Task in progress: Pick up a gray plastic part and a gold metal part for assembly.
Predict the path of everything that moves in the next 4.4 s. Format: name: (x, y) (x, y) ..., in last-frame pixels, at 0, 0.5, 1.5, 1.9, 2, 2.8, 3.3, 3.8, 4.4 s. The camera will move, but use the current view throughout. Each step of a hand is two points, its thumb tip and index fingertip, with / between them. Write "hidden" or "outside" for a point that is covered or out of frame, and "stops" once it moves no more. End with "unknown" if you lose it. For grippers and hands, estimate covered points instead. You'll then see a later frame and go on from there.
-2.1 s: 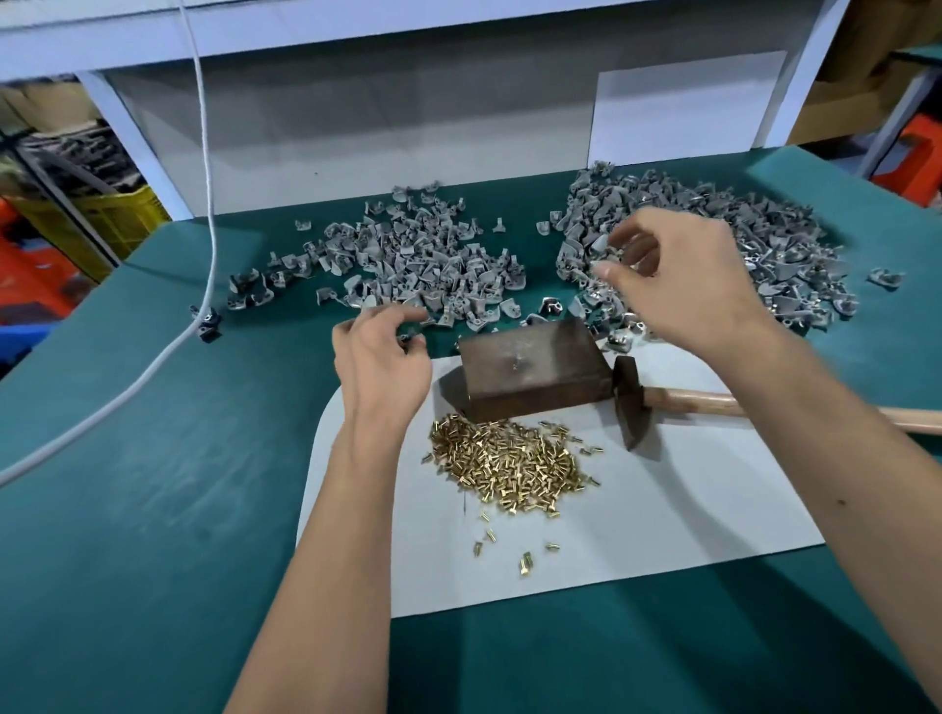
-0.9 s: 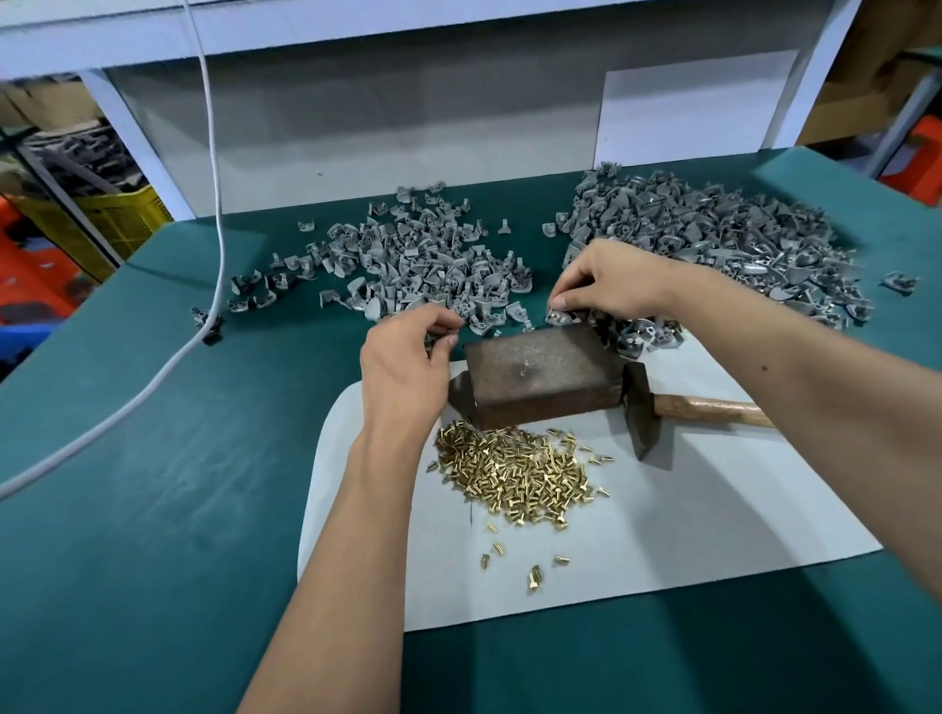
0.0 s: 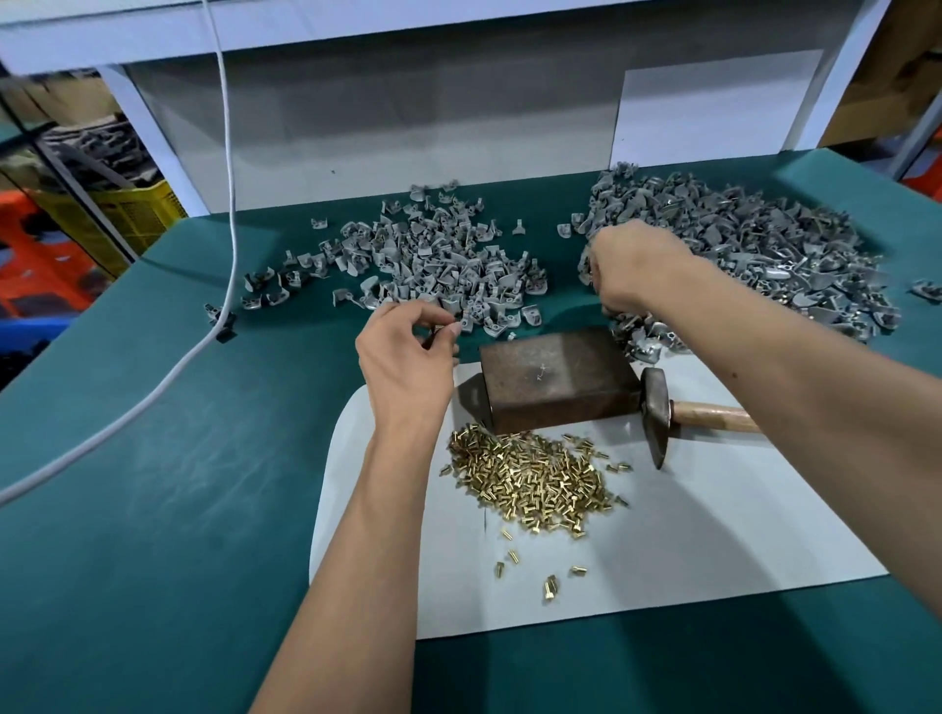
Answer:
gray plastic part: (447, 327) (437, 317) (427, 323) (430, 312) (438, 300) (544, 313) (555, 327) stops
gold metal rivet: (552, 586) (552, 586) (548, 582) (519, 494) (519, 417) (562, 321) (563, 324) (567, 332) (566, 333)
left hand: (453, 328)/(454, 325) (433, 321)/(441, 298) (417, 325)/(424, 308) (420, 324)/(429, 301) (435, 316)/(439, 291) (535, 336)/(539, 295) (552, 346)/(548, 305) (557, 352)/(557, 314) (549, 349)/(556, 310)
right hand: (614, 294)/(605, 288) (503, 333)/(511, 325) (553, 594)/(539, 583) (518, 492)/(524, 490) (526, 421)/(535, 423) (577, 325)/(570, 315) (573, 324)/(566, 317) (585, 334)/(580, 335) (590, 333)/(582, 327)

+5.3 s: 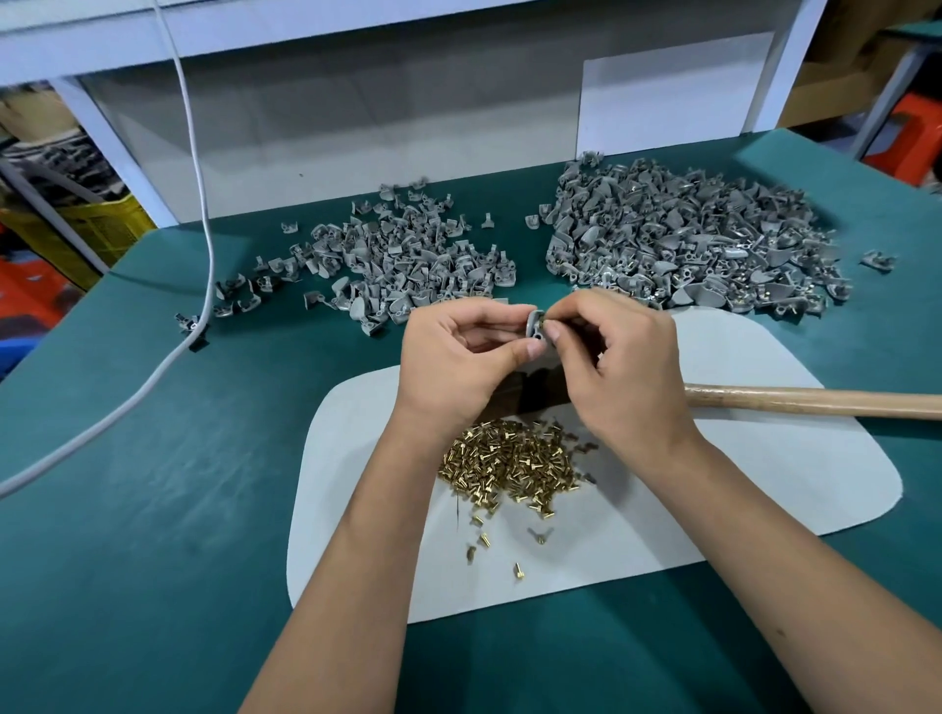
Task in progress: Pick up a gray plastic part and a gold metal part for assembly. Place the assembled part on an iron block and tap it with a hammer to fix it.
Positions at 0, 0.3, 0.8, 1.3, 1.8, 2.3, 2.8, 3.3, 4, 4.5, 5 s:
wooden-handled hammer: (748, 397) (748, 397) (748, 397) (716, 356) (692, 341) (699, 328) (710, 374) (733, 334) (712, 331) (724, 343) (725, 370)
gray plastic part: (536, 327) (538, 328) (520, 328) (518, 344) (523, 345) (523, 345) (522, 350) (522, 346) stops
gold metal rivet: (542, 327) (544, 328) (526, 329) (516, 342) (521, 344) (520, 342) (521, 342) (521, 343) (520, 343) hidden hidden
left hand: (537, 352)/(529, 317) (542, 355)/(534, 323) (527, 347)/(517, 312) (508, 341)/(514, 334) (512, 343)/(510, 333) (512, 347)/(507, 347) (511, 349)/(508, 347) (512, 346)/(507, 346) stops
right hand: (557, 322)/(551, 327) (560, 327)/(555, 332) (602, 317)/(606, 331) (650, 351)/(647, 362) (572, 292)/(593, 323) (558, 289)/(578, 301) (536, 295)/(559, 304) (548, 259)/(566, 269) (548, 261)/(561, 268) (615, 340)/(625, 337) (528, 358)/(524, 321)

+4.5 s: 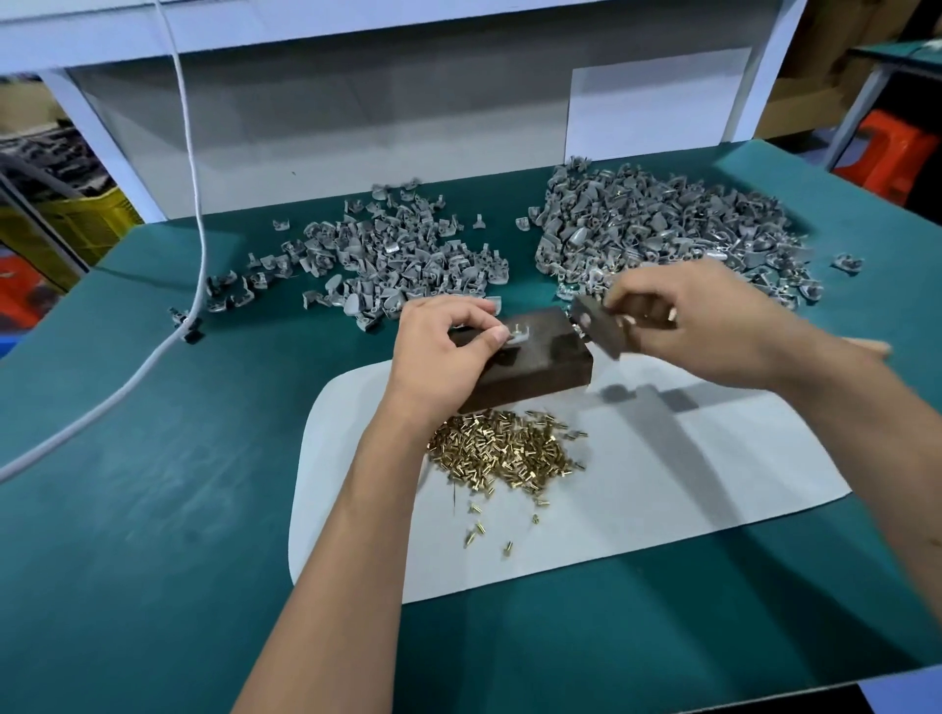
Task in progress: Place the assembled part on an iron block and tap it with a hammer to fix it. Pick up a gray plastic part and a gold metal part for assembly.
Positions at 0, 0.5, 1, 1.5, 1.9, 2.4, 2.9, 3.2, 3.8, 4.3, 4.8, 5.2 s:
wooden-handled hammer: (706, 333) (712, 360) stops
gray plastic part: hidden hidden hidden hidden (418, 290) (401, 297) (409, 292) (451, 280) (510, 302) (517, 306) (522, 312) (533, 319)
gold metal rivet: hidden hidden hidden hidden hidden hidden (440, 490) (479, 327) (518, 303) (523, 303) (527, 312) (528, 312)
left hand: (504, 332)/(505, 334) (504, 333)/(506, 336) (468, 282)/(486, 297) (420, 274)/(447, 297) (413, 286)/(428, 295) (399, 304)/(393, 294) (410, 310)/(405, 297) (450, 298)/(443, 262) (504, 313)/(507, 294) (515, 321)/(514, 300) (520, 325)/(521, 305) (524, 327)/(527, 315)
right hand: (605, 333)/(614, 330) (523, 349)/(519, 315) (543, 274)/(547, 248) (494, 296)/(494, 282) (460, 295)/(461, 270) (451, 488)/(437, 468) (448, 483)/(442, 485) (491, 333)/(480, 325) (531, 304)/(522, 292) (532, 301)/(526, 292) (537, 308)/(530, 303) (547, 313)/(540, 308)

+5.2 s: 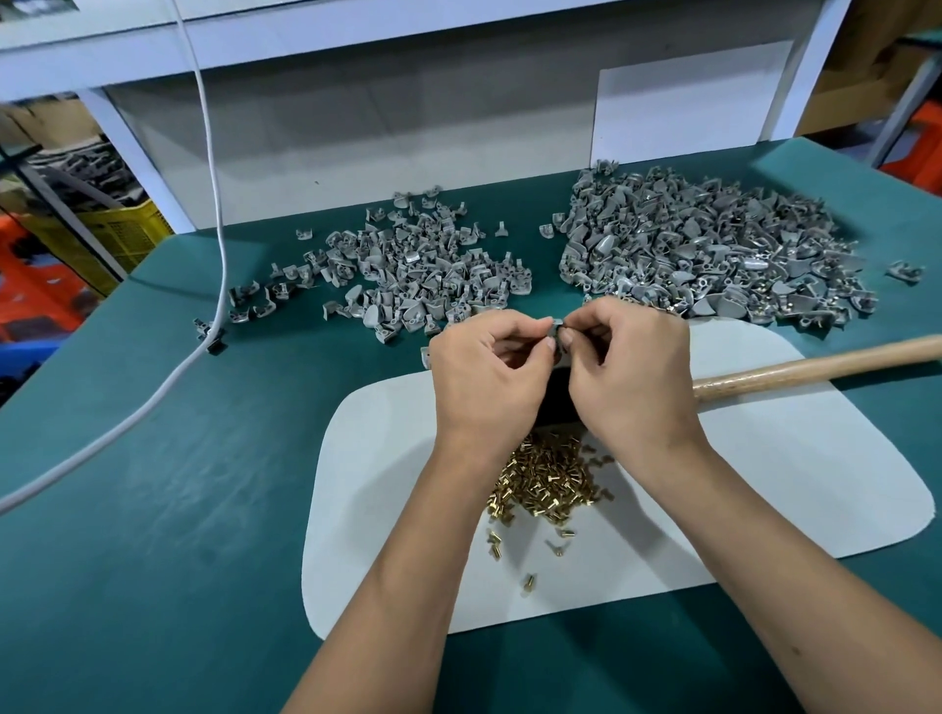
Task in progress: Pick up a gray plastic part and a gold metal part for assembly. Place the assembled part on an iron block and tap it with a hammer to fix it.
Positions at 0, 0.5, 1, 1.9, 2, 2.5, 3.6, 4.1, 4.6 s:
wooden-handled hammer: (748, 381) (748, 381) (748, 381) (748, 381) (748, 381) (760, 381) (743, 390) (759, 347) (778, 377)
gray plastic part: (558, 336) (544, 330) (544, 328) (543, 331) (545, 333) (549, 365) stops
gold metal rivet: (552, 329) (553, 328) (552, 331) (552, 336) (554, 336) (548, 362) hidden (545, 361) hidden
left hand: (548, 344)/(551, 331) (551, 347)/(544, 314) (536, 324)/(544, 313) (550, 351)/(542, 320) (549, 351)/(543, 325) (536, 371)/(532, 362) stops
right hand: (572, 329)/(565, 324) (568, 326)/(556, 317) (565, 320)/(560, 312) (565, 334)/(559, 333) (562, 334)/(559, 336) (658, 415)/(650, 395) (570, 320)/(587, 342) (588, 268)/(600, 285) (575, 312)/(597, 333)

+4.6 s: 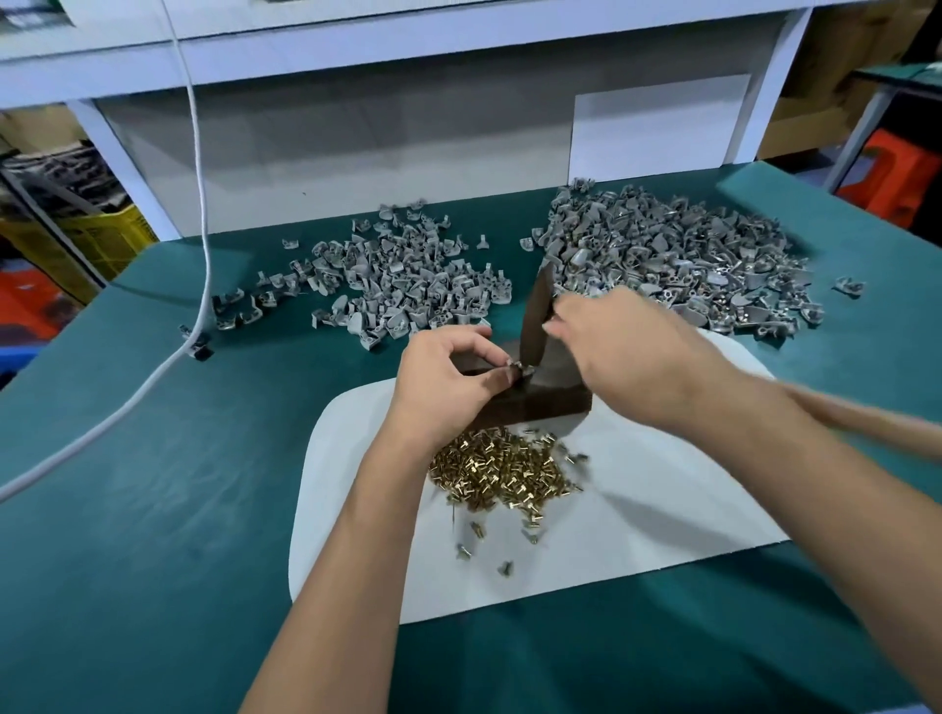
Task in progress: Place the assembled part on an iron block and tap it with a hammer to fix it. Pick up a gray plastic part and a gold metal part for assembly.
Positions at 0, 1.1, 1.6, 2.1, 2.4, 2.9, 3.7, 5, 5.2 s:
wooden-handled hammer: (721, 375) (701, 398) stops
gray plastic part: hidden hidden hidden (408, 361) (405, 347) (462, 330) (520, 350) (525, 331) (525, 332)
gold metal rivet: hidden (475, 538) (475, 538) (475, 538) (459, 549) (496, 364) (530, 353) (533, 333) (532, 335)
left hand: (513, 376)/(511, 369) (508, 362)/(511, 365) (408, 354)/(423, 330) (417, 367)/(427, 353) (417, 357)/(416, 327) (474, 348)/(463, 317) (529, 370)/(528, 328) (532, 360)/(526, 311) (528, 359)/(522, 314)
right hand: (547, 319)/(568, 338) (550, 366)/(544, 340) (558, 307)/(602, 329) (451, 540)/(459, 520) (457, 548)/(456, 541) (503, 366)/(500, 362) (537, 349)/(564, 314) (544, 330)/(539, 328) (541, 333)/(539, 333)

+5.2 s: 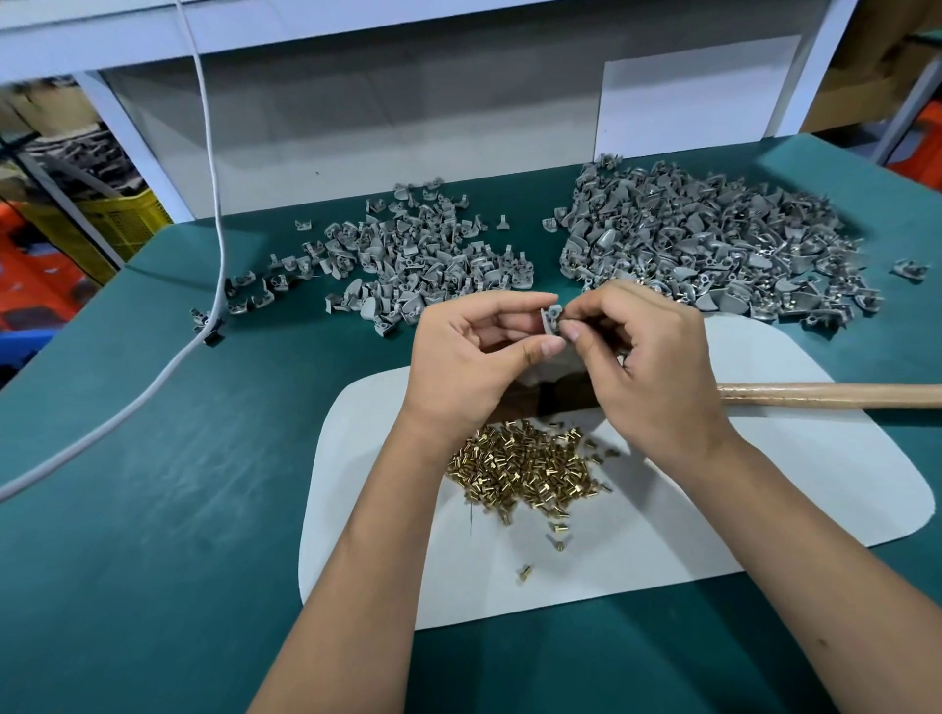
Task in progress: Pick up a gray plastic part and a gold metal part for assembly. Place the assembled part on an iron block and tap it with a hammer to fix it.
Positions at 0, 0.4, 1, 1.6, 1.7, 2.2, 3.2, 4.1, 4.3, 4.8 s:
wooden-handled hammer: (765, 395) (765, 395) (762, 394) (746, 339) (759, 313) (748, 359) (755, 363) (789, 395) stops
gray plastic part: (552, 319) (552, 325) (544, 352) (545, 353) (545, 352) (540, 358) (538, 357) (546, 348) (546, 351) hidden
gold metal rivet: (559, 322) (560, 328) (541, 349) (540, 351) (542, 349) hidden hidden hidden hidden hidden
left hand: (555, 348)/(549, 299) (560, 356)/(550, 316) (545, 353)/(536, 346) (532, 356)/(530, 350) (533, 356)/(531, 349) (534, 360)/(530, 352) (531, 359)/(525, 349) (527, 346)/(532, 347) (527, 346)/(533, 347) (426, 342)/(432, 320)
right hand: (570, 321)/(567, 320) (573, 329)/(570, 328) (665, 418)/(666, 395) (598, 290)/(595, 302) (621, 239)/(610, 249) (567, 292)/(576, 311) (559, 302)/(574, 316) (589, 352)/(581, 330) (541, 363)/(534, 340) (593, 320)/(637, 339)

